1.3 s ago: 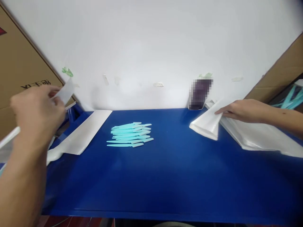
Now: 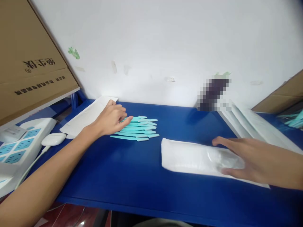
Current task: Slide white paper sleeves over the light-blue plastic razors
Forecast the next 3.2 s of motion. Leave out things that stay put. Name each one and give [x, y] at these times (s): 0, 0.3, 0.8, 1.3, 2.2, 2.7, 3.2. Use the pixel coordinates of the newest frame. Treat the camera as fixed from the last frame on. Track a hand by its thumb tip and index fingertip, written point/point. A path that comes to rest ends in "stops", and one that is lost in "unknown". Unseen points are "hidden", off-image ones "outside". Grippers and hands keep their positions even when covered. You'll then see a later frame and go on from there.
white paper sleeve: [208, 161] [208, 163] [180, 119] [158, 102] [187, 88] [187, 103] [207, 86]
left hand: [133, 118]/[118, 124] [123, 115]/[118, 123] [119, 109]/[128, 111] [118, 110]/[129, 113] [128, 117]/[133, 117] stops
right hand: [224, 169]/[210, 145] [223, 176]/[204, 145] [179, 122]/[172, 114] [152, 102]/[154, 99] [174, 85]/[174, 87] [182, 102]/[174, 101] [193, 63]/[194, 76]

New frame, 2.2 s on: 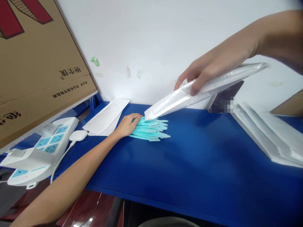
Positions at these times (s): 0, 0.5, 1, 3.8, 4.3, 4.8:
white paper sleeve: [201, 90] [200, 104] [221, 88] [99, 120] stops
white paper sleeve: hidden hidden hidden [240, 133] [201, 138] [204, 132]
left hand: [141, 117]/[144, 118] [142, 118]/[144, 118] [142, 118]/[144, 117] [125, 104]/[129, 105] [127, 105]/[130, 110] [132, 110]/[131, 119]
right hand: [188, 87]/[186, 89] [194, 103]/[186, 102] [206, 66]/[206, 78] [242, 139]/[230, 126] [215, 146]/[195, 125] [208, 142]/[201, 124]

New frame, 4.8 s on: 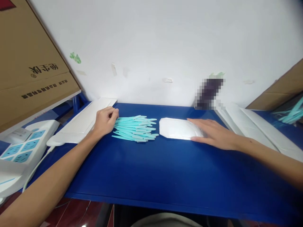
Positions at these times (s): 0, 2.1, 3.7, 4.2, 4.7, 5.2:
white paper sleeve: [189, 129] [152, 109] hidden hidden [182, 96] [85, 124]
left hand: [118, 110]/[118, 120] [125, 116]/[129, 116] [125, 112]/[131, 119] [128, 117]/[131, 119] [129, 117]/[130, 119] [126, 114]/[129, 116]
right hand: [193, 138]/[186, 121] [149, 116]/[150, 107] unknown

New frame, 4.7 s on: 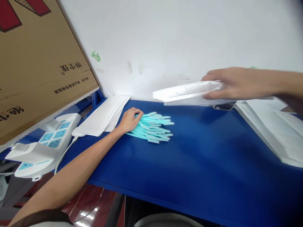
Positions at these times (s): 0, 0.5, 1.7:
white paper sleeve: [206, 92] [103, 117] [102, 115]
right hand: [204, 87]/[208, 87] [131, 103]/[123, 91] [266, 132]/[262, 126]

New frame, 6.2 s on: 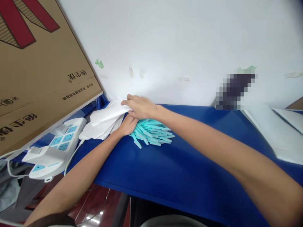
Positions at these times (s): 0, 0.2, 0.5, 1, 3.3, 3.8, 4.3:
white paper sleeve: [111, 114] [119, 113] stops
pile of light-blue plastic razors: [151, 132] [151, 132] [154, 126] [156, 126] [163, 123] [166, 126] [166, 126]
left hand: [141, 116]/[145, 117] [143, 115]/[145, 118] [144, 114]/[147, 117] [151, 113]/[154, 116] [150, 135]/[141, 125] [154, 133]/[156, 111] [156, 133]/[158, 116]
right hand: [132, 109]/[124, 104] [134, 133]/[135, 131] [146, 152]/[148, 151] [154, 150]/[148, 135] unknown

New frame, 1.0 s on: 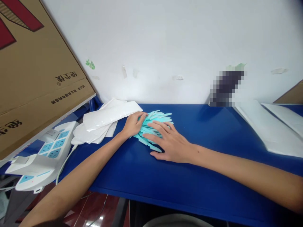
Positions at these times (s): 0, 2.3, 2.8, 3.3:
pile of light-blue plastic razors: [151, 126] [158, 122] [162, 125] [162, 125]
left hand: [146, 113]/[149, 116] [146, 135]/[136, 126] [150, 134]/[151, 111] [152, 133]/[153, 116]

